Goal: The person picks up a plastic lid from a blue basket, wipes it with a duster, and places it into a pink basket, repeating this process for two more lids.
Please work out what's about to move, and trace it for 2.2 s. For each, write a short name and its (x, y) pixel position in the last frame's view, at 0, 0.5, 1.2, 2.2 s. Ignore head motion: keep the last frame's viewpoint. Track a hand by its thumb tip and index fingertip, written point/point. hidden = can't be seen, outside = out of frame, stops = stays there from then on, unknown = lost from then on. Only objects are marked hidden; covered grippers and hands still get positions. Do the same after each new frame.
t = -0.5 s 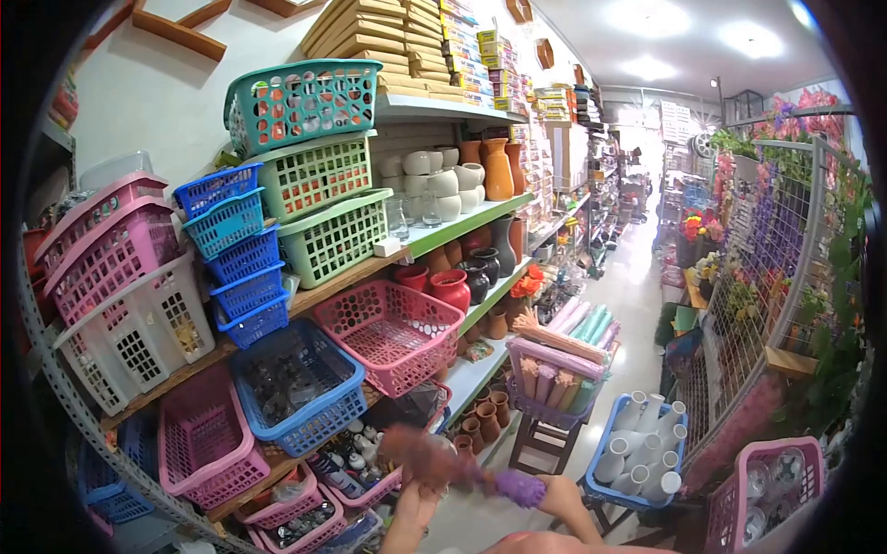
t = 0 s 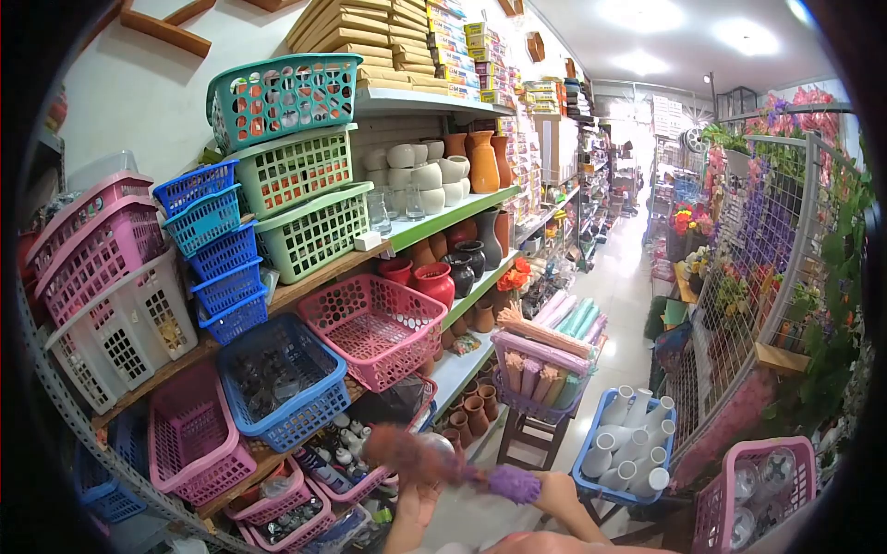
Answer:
purple and brown feather duster: (455, 467) (502, 420) (471, 488) (476, 477)
clear round plastic lid: (431, 453) (435, 472) (429, 456) (426, 433)
left hand: (421, 470)/(416, 452) (434, 486)/(414, 466) (434, 478)/(426, 459) (426, 454)/(425, 438)
right hand: (520, 486)/(529, 476) (537, 475)/(547, 464) (551, 497)/(538, 478) (558, 489)/(547, 472)

